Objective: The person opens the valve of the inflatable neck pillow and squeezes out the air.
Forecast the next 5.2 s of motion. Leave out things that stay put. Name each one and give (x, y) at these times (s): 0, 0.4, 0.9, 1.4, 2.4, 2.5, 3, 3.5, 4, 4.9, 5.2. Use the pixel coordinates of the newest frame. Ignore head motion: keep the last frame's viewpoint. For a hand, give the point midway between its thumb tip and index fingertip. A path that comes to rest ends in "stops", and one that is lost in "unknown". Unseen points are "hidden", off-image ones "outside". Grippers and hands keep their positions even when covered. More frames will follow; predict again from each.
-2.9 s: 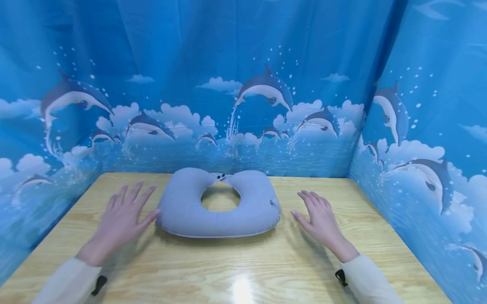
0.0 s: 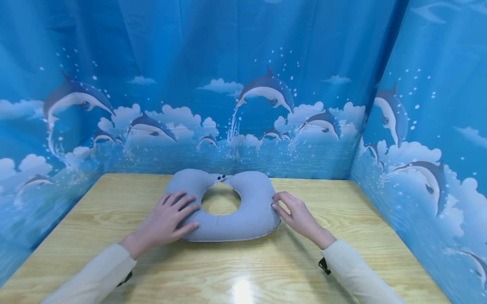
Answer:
left hand: (199, 216) (199, 216) (199, 216) (200, 217) (231, 218) (235, 219) (252, 217) (263, 211) (262, 212) (259, 219) (259, 219)
right hand: (272, 205) (273, 205) (274, 203) (274, 205) (269, 209) (269, 209) (268, 212) (266, 214) (266, 216) stops

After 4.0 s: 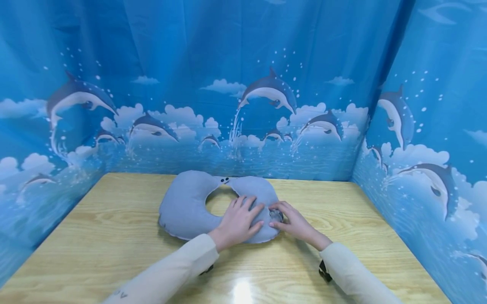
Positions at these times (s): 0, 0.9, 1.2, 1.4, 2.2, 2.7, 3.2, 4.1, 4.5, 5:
left hand: (264, 213) (261, 220) (261, 220) (261, 220) (260, 223) (260, 225) (260, 226) (259, 228) (246, 218) (233, 222)
right hand: (268, 217) (267, 219) (268, 220) (267, 220) (268, 224) (267, 225) stops

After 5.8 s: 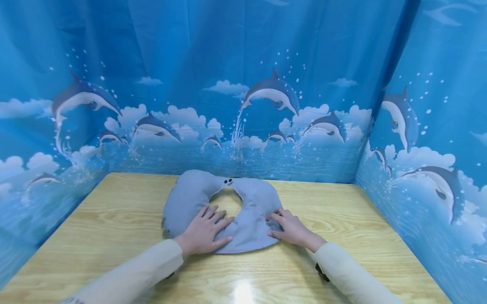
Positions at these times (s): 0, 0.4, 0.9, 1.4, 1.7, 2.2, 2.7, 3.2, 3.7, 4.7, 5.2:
left hand: (232, 228) (232, 229) (232, 230) (232, 230) (230, 225) (210, 193) (205, 190) (205, 195) (206, 198) unknown

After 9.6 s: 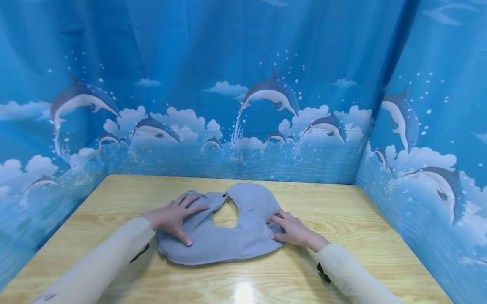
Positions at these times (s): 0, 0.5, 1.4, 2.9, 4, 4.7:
left hand: (201, 224) (192, 230) (193, 229) (201, 221) (207, 216) (203, 223)

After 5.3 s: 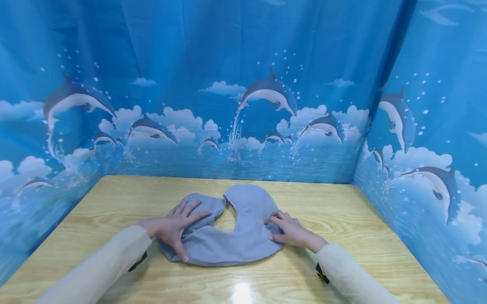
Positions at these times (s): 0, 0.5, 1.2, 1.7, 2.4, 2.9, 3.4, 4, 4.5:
gray inflatable neck pillow: (228, 231) (229, 229) (231, 227) (231, 226) (231, 226) (234, 226) stops
left hand: (200, 233) (203, 230) (207, 224) (209, 223) (211, 225) (215, 225) (218, 220) (224, 224) (225, 227)

